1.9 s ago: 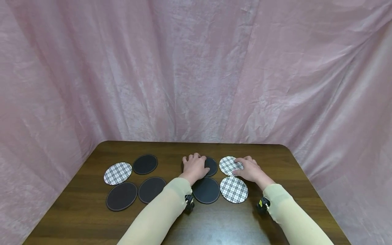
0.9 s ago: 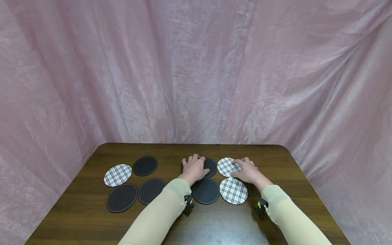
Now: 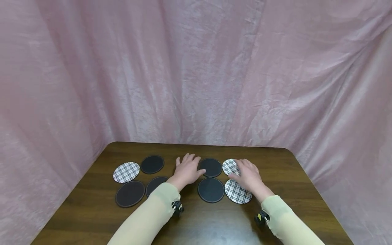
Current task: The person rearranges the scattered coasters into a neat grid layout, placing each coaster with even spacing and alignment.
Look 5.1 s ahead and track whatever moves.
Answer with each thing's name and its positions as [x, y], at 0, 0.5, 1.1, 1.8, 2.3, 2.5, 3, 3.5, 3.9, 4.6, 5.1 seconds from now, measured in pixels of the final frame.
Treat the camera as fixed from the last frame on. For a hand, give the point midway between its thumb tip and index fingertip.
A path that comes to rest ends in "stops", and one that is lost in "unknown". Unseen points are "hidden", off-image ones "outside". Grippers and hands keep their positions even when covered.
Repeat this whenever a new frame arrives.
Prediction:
left hand: [201, 164] [188, 166] [171, 173] [157, 180] [155, 186] [155, 189] [154, 190] [151, 192] [152, 193] [152, 192] [153, 190]
right hand: [230, 166] [217, 169] [201, 176] [180, 185] [171, 187] [170, 188] [168, 189] stops

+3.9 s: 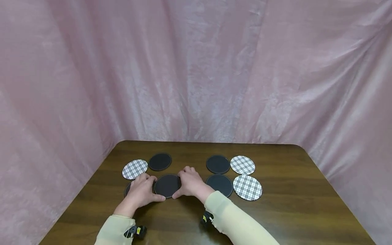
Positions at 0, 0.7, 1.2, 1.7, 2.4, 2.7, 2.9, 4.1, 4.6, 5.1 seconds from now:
dark brown round coaster: [168, 186] [168, 186] [168, 185] [171, 182] [174, 186] [179, 181] [185, 181] [191, 184] stops
left hand: [160, 190] [160, 189] [161, 187] [165, 185] [168, 188] [172, 184] [178, 183] [185, 185] stops
right hand: [174, 187] [174, 187] [174, 185] [177, 182] [179, 185] [184, 183] [189, 182] [197, 183] stops

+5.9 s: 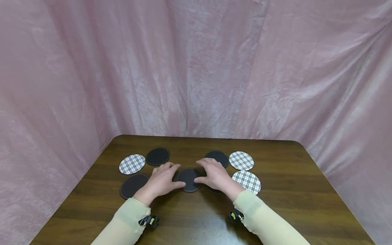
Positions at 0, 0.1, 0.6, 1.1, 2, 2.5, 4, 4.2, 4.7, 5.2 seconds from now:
black round coaster: [158, 157] [158, 157] [158, 157] [158, 157] [158, 157] [158, 157] [169, 159] [169, 160] [169, 158] [171, 157]
left hand: [181, 175] [180, 173] [168, 165] [157, 160] [150, 158] [150, 160] [160, 163] [160, 163] [160, 162] [163, 160]
right hand: [194, 171] [193, 169] [187, 162] [179, 158] [169, 158] [170, 160] [175, 161] [175, 162] [174, 160] [177, 159]

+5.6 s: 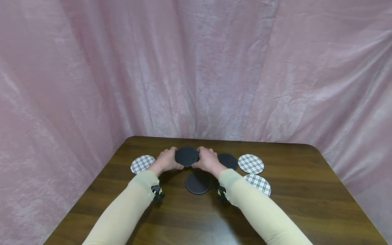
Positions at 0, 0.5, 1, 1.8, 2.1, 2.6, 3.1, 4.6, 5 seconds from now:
black round coaster: [187, 157] [194, 156] [198, 157] [200, 160] stops
left hand: [179, 158] [186, 158] [190, 158] [192, 160] [193, 160] [194, 161] [193, 160] [161, 167] [152, 170]
right hand: [193, 158] [200, 157] [204, 159] [208, 160] [209, 161] [209, 161] [210, 161] [176, 168] [169, 173]

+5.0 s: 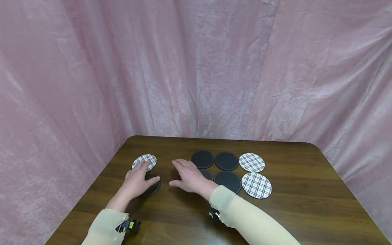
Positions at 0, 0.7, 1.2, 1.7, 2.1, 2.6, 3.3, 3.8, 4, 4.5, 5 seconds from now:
left hand: [153, 169] [146, 174] [146, 181] [145, 184] [139, 184] [137, 188] [138, 189] [140, 190] stops
right hand: [170, 171] [161, 179] [158, 183] stops

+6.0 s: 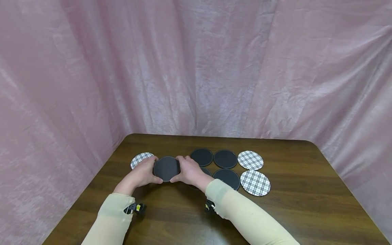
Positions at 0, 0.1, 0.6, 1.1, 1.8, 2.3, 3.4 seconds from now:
dark brown round coaster: [167, 169] [168, 169] [169, 172] [170, 174] stops
left hand: [160, 172] [161, 171] [162, 174] [163, 176] stops
right hand: [172, 169] [173, 170] [174, 172] [175, 174] [177, 174] stops

